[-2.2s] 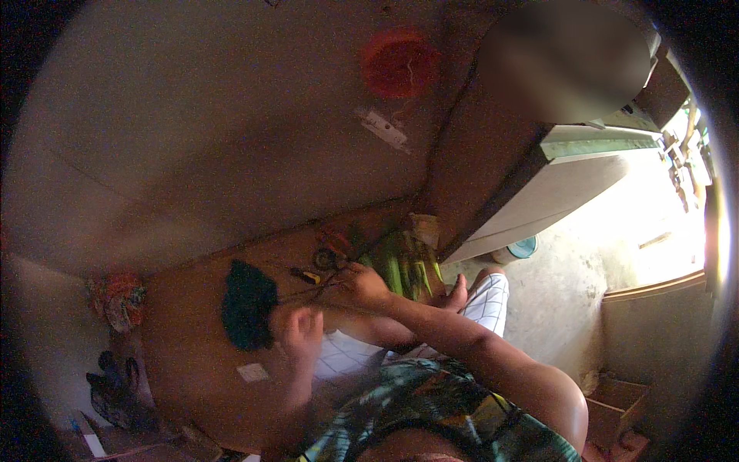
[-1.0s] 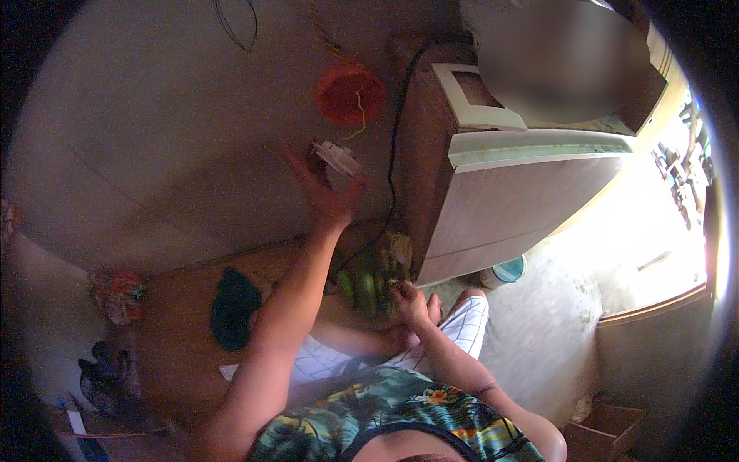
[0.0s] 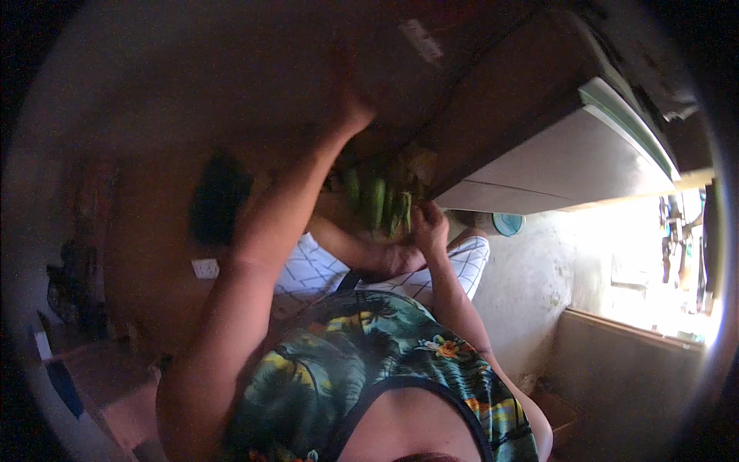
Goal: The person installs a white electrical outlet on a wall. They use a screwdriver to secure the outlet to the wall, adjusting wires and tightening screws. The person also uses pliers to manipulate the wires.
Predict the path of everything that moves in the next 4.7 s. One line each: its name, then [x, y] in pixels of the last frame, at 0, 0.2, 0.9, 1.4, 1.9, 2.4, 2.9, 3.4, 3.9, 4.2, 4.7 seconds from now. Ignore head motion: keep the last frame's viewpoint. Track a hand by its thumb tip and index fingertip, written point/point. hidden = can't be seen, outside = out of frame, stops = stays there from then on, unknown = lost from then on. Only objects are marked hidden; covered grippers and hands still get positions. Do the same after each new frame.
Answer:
white outlet with attached wires: [421, 42] [421, 42] [421, 42] [421, 42] [421, 42] [417, 41] [455, 64] [466, 66] [462, 65] [463, 66] [444, 63]
black power cord with plug: [359, 163] [359, 163] [297, 175] [323, 140] [430, 130] [436, 134] [439, 126] [439, 125] [443, 122] [441, 113] [424, 110]
left hand: [379, 84]/[358, 55] [277, 132]/[264, 118] [270, 221]/[279, 225] [314, 160]/[325, 156] [371, 128]/[377, 126] [401, 32]/[417, 36] [444, 43]/[452, 58] [459, 43]/[466, 62] [456, 53]/[460, 64] [459, 58]/[460, 63] [444, 57]/[447, 66]
right hand: [417, 213]/[419, 208] [391, 207]/[392, 203] [318, 176]/[321, 168] [365, 215]/[361, 216] [434, 136]/[422, 141] [454, 139]/[443, 142] [451, 129]/[433, 142] [458, 117]/[441, 115] [462, 109]/[448, 112] [446, 109]/[436, 118] [423, 114]/[431, 103]

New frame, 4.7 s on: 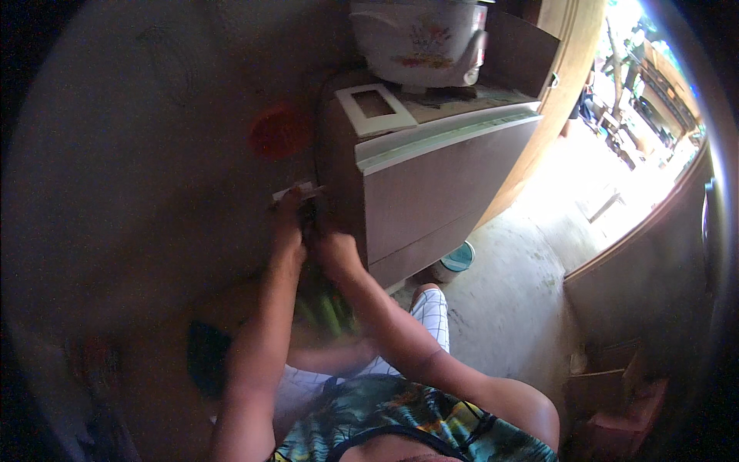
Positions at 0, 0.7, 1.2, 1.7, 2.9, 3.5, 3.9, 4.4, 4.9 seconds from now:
white outlet with attached wires: [297, 192] [299, 196] [294, 191] [285, 191] [315, 188] [301, 191] [304, 190] [311, 188] [320, 188]
black power cord with plug: [313, 229] [315, 225] [312, 228] [326, 236] [317, 223] [294, 221] [299, 216] [304, 220] [310, 219]
left hand: [296, 186]/[307, 186] [291, 190]/[300, 190] [286, 188]/[292, 189] [267, 189]/[282, 187] [296, 182]/[315, 184] [288, 189]/[302, 188] [285, 187]/[297, 188] [285, 186]/[302, 190] [294, 187]/[302, 188]
right hand: [307, 236]/[310, 223] [310, 239]/[307, 232] [300, 245]/[297, 250] [329, 239]/[319, 252] [309, 227]/[305, 231] [299, 235]/[298, 221] [293, 226]/[292, 222] [297, 223]/[295, 217] [301, 238]/[301, 232]

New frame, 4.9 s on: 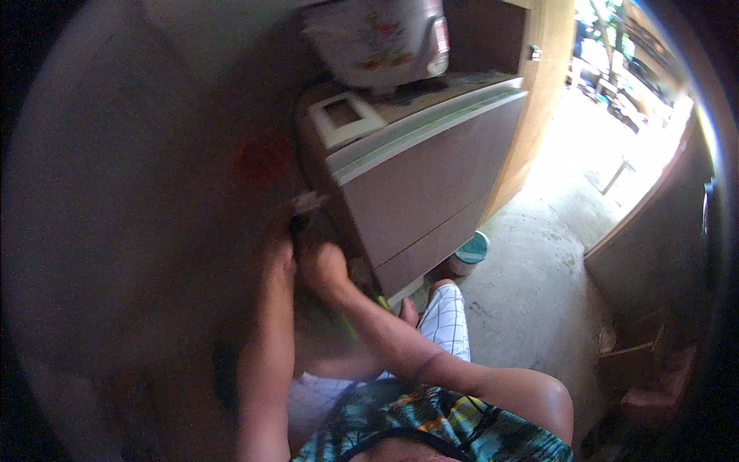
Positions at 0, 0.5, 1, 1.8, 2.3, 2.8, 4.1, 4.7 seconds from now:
white outlet with attached wires: [307, 203] [297, 208] [299, 210] [262, 214] [266, 215] [271, 207] [273, 183] [282, 182]
black power cord with plug: [298, 236] [287, 243] [291, 244] [332, 328] [317, 362] stops
left hand: [283, 207]/[291, 205] [276, 210]/[286, 212] [281, 209]/[288, 210] [249, 209]/[263, 206] [251, 213]/[265, 208] [247, 208]/[267, 207] [260, 205]/[252, 203] [244, 352]/[233, 347]
right hand: [297, 254]/[298, 248] [293, 254]/[295, 250] [288, 258]/[289, 250] [333, 332]/[331, 320] [306, 280]/[311, 267] [280, 261]/[296, 213] [284, 206]/[291, 167] [333, 309]/[328, 296]

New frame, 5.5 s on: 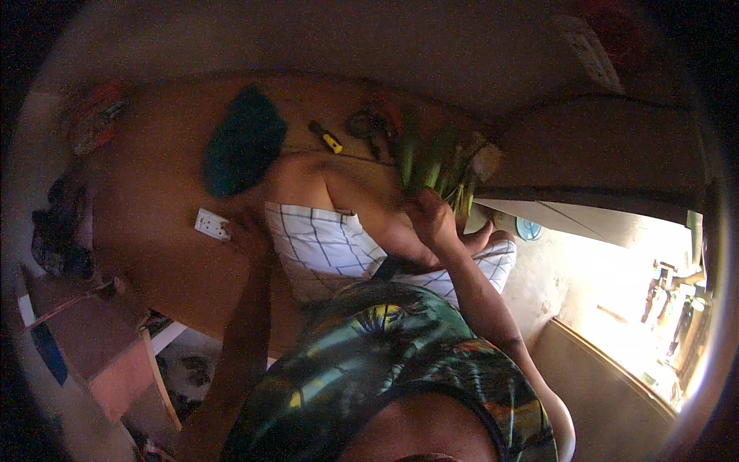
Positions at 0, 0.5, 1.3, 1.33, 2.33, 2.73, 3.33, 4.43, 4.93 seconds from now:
white duplex outlet without wires: [212, 224] [220, 207] [225, 214] [230, 207] [211, 231] [212, 210] [272, 280] [415, 261] [425, 262]
black power cord with plug: [387, 199] [374, 159] [331, 196] [335, 195] [347, 204] stops
yellow and black screwdriver: [329, 140] [329, 140] [329, 140] [329, 140] [404, 185] [448, 232] [448, 253] [437, 274] [440, 269]
left hand: [256, 220]/[242, 209] [258, 221]/[242, 207] [247, 223]/[231, 214] [247, 223]/[231, 214] [262, 217]/[241, 214] [224, 206]/[210, 203] [267, 212]/[265, 192] [396, 220]/[391, 193] [397, 219]/[388, 193]
right hand: [410, 206]/[414, 201] [398, 185]/[404, 182] [374, 198]/[375, 194] [375, 196]/[376, 192] [416, 192]/[416, 175] [460, 243]/[454, 227] [458, 257]/[449, 239] [444, 279]/[441, 262] [445, 279]/[447, 264]

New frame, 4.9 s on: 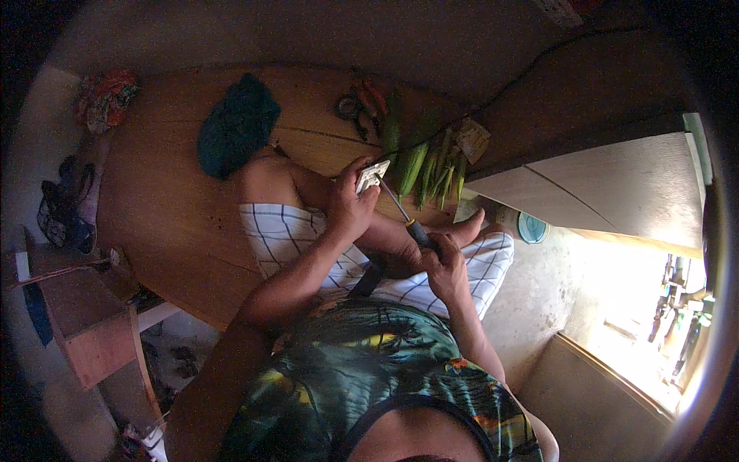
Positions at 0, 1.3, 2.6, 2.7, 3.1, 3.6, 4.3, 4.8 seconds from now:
white duplex outlet without wires: [371, 177] [378, 180] [382, 182] [378, 185] [384, 178] [351, 170] [358, 168] [360, 169]
yellow and black screwdriver: [411, 224] [418, 233] [420, 189] [407, 182] [403, 177] [399, 180] [396, 244] [397, 243]
left hand: [376, 188]/[368, 162] [379, 188]/[376, 166] [379, 189]/[378, 173] [377, 191]/[379, 174] [376, 188]/[377, 166] [334, 159]/[351, 149] [348, 163]/[352, 150] [350, 166]/[357, 150]
right hand: [426, 251]/[429, 236] [423, 259]/[429, 248] [401, 196]/[407, 193] [390, 188]/[398, 185] [385, 191]/[391, 188] [391, 191]/[399, 183] [404, 256]/[396, 241] [408, 256]/[397, 246]

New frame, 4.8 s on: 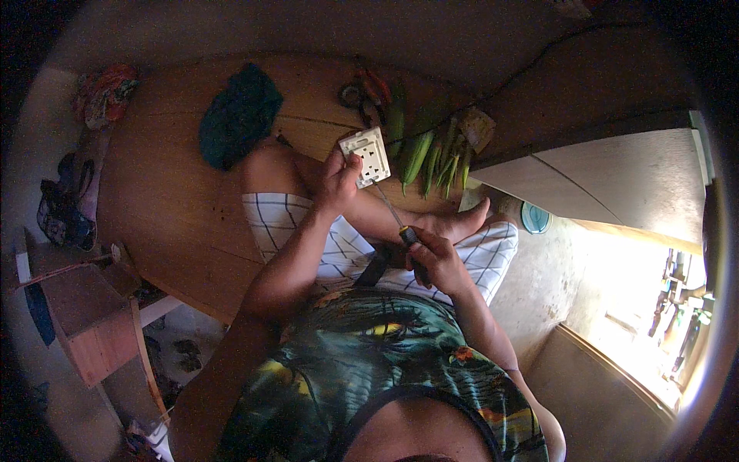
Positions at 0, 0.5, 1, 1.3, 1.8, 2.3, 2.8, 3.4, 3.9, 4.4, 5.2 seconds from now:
white duplex outlet without wires: [365, 157] [375, 160] [377, 159] [370, 157] [360, 157] [382, 171] [393, 172] [392, 171] [389, 165] [368, 130] [307, 101]
yellow and black screwdriver: [404, 230] [411, 227] [406, 228] [412, 224] [419, 231] [422, 177] [433, 181] [431, 180] [411, 185] [451, 190] [456, 184]
left hand: [355, 154]/[362, 138] [371, 164]/[370, 143] [374, 165]/[372, 143] [371, 162]/[365, 142] [354, 154]/[352, 138] [382, 174]/[379, 148] [390, 181]/[397, 181] [391, 184]/[396, 179] [395, 185]/[396, 175] [369, 142]/[348, 128] [225, 140]/[202, 137]
right hand: [414, 243]/[403, 234] [417, 246]/[425, 229] [415, 248]/[420, 235] [416, 244]/[430, 231] [422, 247]/[432, 234] [406, 196]/[408, 197] [413, 195]/[413, 196] [413, 194]/[413, 195] [401, 203]/[415, 195] [432, 190]/[436, 190] [438, 191]/[439, 184]

